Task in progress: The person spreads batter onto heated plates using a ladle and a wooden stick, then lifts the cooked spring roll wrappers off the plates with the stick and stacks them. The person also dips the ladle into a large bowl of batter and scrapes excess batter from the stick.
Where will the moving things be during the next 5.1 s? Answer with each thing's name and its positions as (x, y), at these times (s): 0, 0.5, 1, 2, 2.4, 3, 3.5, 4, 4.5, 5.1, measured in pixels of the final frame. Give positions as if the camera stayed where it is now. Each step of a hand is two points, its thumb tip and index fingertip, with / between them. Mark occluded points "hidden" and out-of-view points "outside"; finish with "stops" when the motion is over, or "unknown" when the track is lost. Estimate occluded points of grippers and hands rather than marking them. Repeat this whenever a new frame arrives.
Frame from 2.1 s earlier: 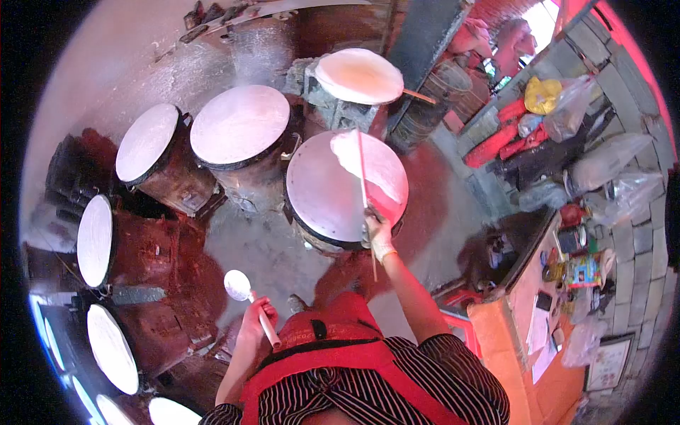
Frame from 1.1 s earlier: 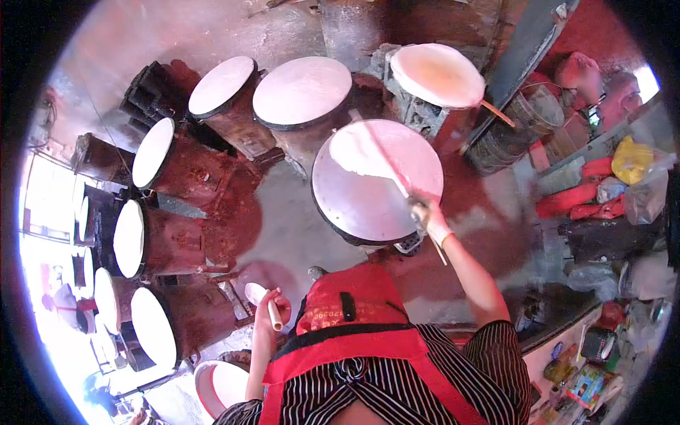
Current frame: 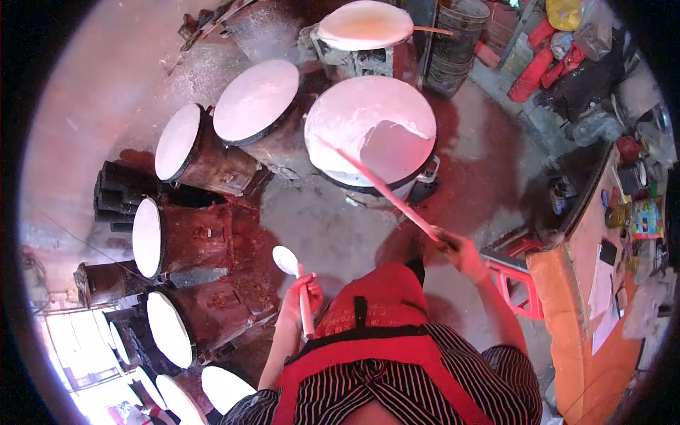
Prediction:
ladle with white handle: (300, 278) (269, 345) (278, 324) (346, 272) (330, 259) (339, 258) (363, 184) (327, 209) (279, 307) (208, 387)
long flat wooden stick: (388, 194) (297, 164) (370, 190) (421, 151) (407, 171) (420, 163) (395, 197) (372, 190) (294, 229) (216, 400)
left hand: (309, 273)/(312, 273) (272, 336)/(278, 331) (287, 321)/(292, 316) (364, 268)/(365, 266) (342, 264)/(343, 262) (344, 265)/(349, 263) (367, 182)/(367, 184) (331, 210)/(331, 211) (278, 302)/(277, 300) (205, 382)/(210, 384)
right hand: (439, 241)/(434, 231) (291, 177)/(299, 165) (366, 200)/(363, 192) (428, 167)/(422, 162) (410, 189)/(411, 176) (422, 176)/(421, 165) (404, 220)/(401, 210) (411, 222)/(407, 212) (345, 245)/(334, 233) (181, 349)/(183, 347)

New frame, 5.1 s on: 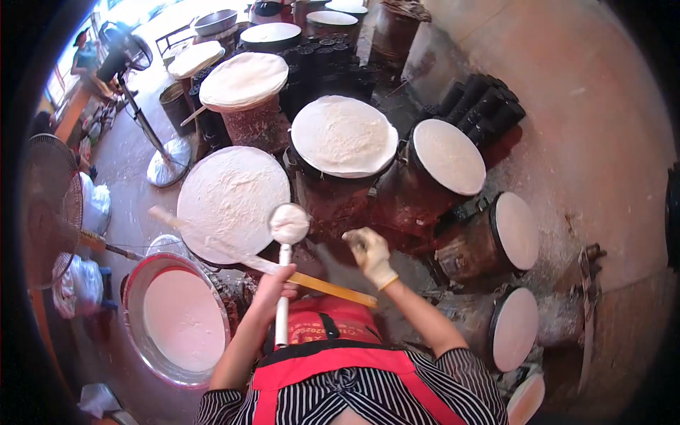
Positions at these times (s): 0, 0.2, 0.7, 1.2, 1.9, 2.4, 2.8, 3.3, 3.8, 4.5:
ladle with white handle: (285, 260) (263, 235) (283, 223) (245, 229) (193, 221) (215, 237) (185, 325) (182, 336) (132, 330) (106, 351)
long flat wooden stick: (260, 265) (249, 246) (289, 228) (255, 234) (205, 222) (224, 237) (182, 261) (160, 322) (161, 307) (118, 293)
round spring roll wrapper: (343, 135) (343, 135) (344, 131) (291, 62) (242, 83) stops
left hand: (294, 263)/(289, 269) (273, 235)/(272, 239) (279, 219)/(285, 216) (242, 229)/(248, 224) (190, 226)/(197, 215) (208, 239)/(214, 231) (177, 332)/(175, 322) (177, 337)/(181, 338) (128, 331)/(131, 324) (100, 349)/(110, 352)
right hand: (350, 237)/(350, 236) (358, 182)/(364, 181) (357, 125)/(358, 124) (294, 9)/(294, 11) (274, 72)/(275, 74) (234, 117)/(227, 121) (195, 258)/(177, 258) (185, 312)/(170, 307) (214, 289)/(186, 286) (195, 285)/(168, 274)

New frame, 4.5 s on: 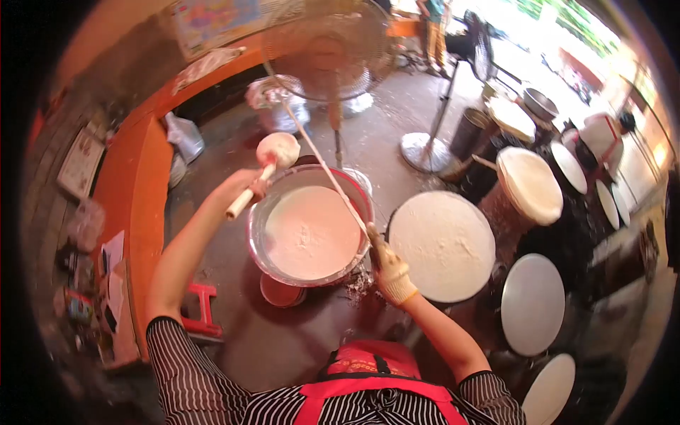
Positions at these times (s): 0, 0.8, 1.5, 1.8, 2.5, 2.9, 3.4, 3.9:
ladle with white handle: (266, 173) (596, 318) (609, 300) (591, 296) (496, 317) (497, 328) (492, 354) (493, 364)
long flat wooden stick: (331, 178) (590, 332) (552, 348) (550, 355) (552, 342) (554, 329) stops
left hand: (264, 166)/(267, 178) (589, 316)/(593, 307) (607, 308)/(605, 307) (585, 315)/(580, 315) (495, 338)/(490, 339) (501, 345)/(498, 346) (498, 361)/(494, 366) (498, 376)/(495, 371)
right hand: (376, 257)/(375, 228) (570, 373)/(577, 361) (542, 356)/(548, 352) (543, 362)/(545, 358) (548, 346)/(550, 342) (556, 340)/(556, 332) (558, 346)/(555, 338) (563, 343)/(560, 337)

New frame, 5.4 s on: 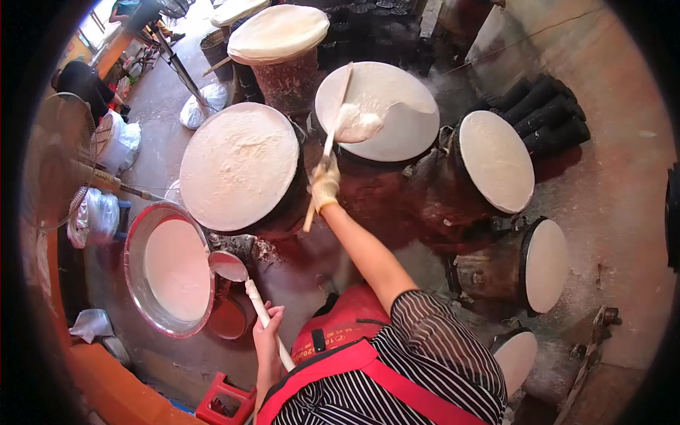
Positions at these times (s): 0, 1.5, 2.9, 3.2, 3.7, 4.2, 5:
ladle with white handle: (253, 297) (385, 210) (391, 148) (400, 144) (352, 216) (238, 311) (137, 261)
long flat wooden stick: (329, 143) (441, 144) (428, 167) (455, 136) (401, 175) (281, 88) (165, 65)
round spring roll wrapper: (239, 166) (239, 166) (239, 166) (239, 166) (239, 166) (239, 166) (217, 150)
left hand: (279, 311)/(280, 305) (409, 226)/(402, 222) (398, 146)/(394, 147) (405, 147)/(406, 150) (357, 219)/(359, 221) (240, 313)/(246, 306) (136, 263)/(140, 258)
right hand: (322, 154)/(328, 146) (441, 130)/(433, 127) (435, 177)/(431, 169) (454, 158)/(450, 150) (433, 209)/(430, 195) (304, 112)/(306, 112) (199, 75)/(204, 75)

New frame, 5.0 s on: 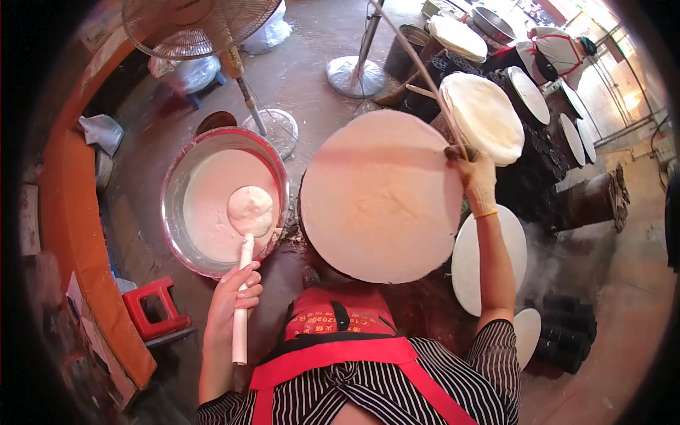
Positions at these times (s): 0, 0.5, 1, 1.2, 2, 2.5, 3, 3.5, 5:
ladle with white handle: (245, 260) (339, 246) (389, 238) (393, 247) (375, 255) (411, 213) (311, 192) (204, 264) (289, 353)
long flat wooden stick: (430, 85) (524, 25) (465, 138) (471, 137) (446, 283) (431, 279) (400, 281) (361, 258) (393, 249)
round spring roll wrapper: (381, 197) (526, 81) (483, 115) stops
left hand: (242, 262)/(250, 259) (339, 250)/(347, 246) (383, 249)/(395, 246) (388, 256)/(398, 251) (375, 261)/(375, 261) (397, 219)/(403, 213) (307, 211)/(307, 212) (224, 264)/(227, 264) (299, 341)/(301, 339)
right hand: (451, 149)/(451, 148) (567, 66)/(569, 65) (494, 145)/(493, 141) (495, 157)/(495, 148) (426, 313)/(419, 311) (404, 317)/(417, 309) (386, 291)/(396, 280) (365, 273)/(374, 258) (431, 268)/(421, 258)

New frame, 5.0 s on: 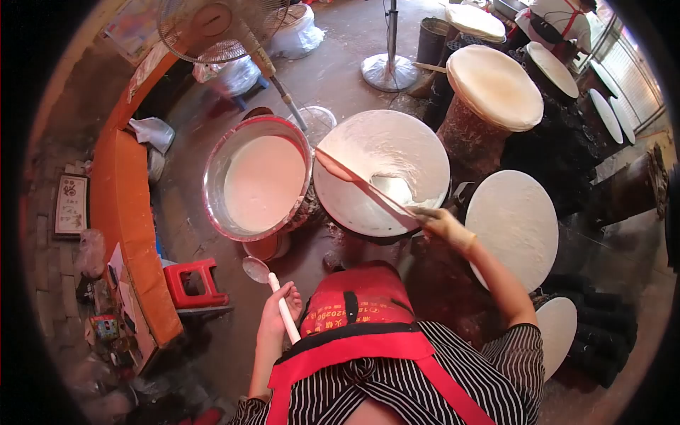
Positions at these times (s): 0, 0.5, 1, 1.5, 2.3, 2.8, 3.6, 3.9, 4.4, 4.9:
ladle with white handle: (276, 292) (269, 293) (235, 265) (190, 291) (208, 287) (233, 287) (273, 286) (268, 273) (268, 272) (310, 217)
long flat wooden stick: (377, 192) (391, 227) (351, 272) (301, 169) (290, 208) (317, 237) (418, 229) (405, 242) (360, 231) (385, 257)
left hand: (287, 281)/(290, 281) (282, 280)/(285, 281) (247, 264)/(250, 266) (198, 287)/(201, 286) (218, 289)/(221, 285) (244, 288)/(247, 285) (287, 291)/(288, 291) (274, 280)/(277, 279) (273, 280)/(273, 280) (316, 222)/(313, 221)
right hand: (418, 213)/(409, 205) (430, 253)/(424, 245) (347, 305)/(352, 290) (293, 175)/(290, 175) (285, 219)/(296, 212) (323, 253)/(319, 252) (416, 249)/(417, 239) (399, 256)/(403, 246) (363, 251)/(372, 240) (366, 287)/(375, 277)

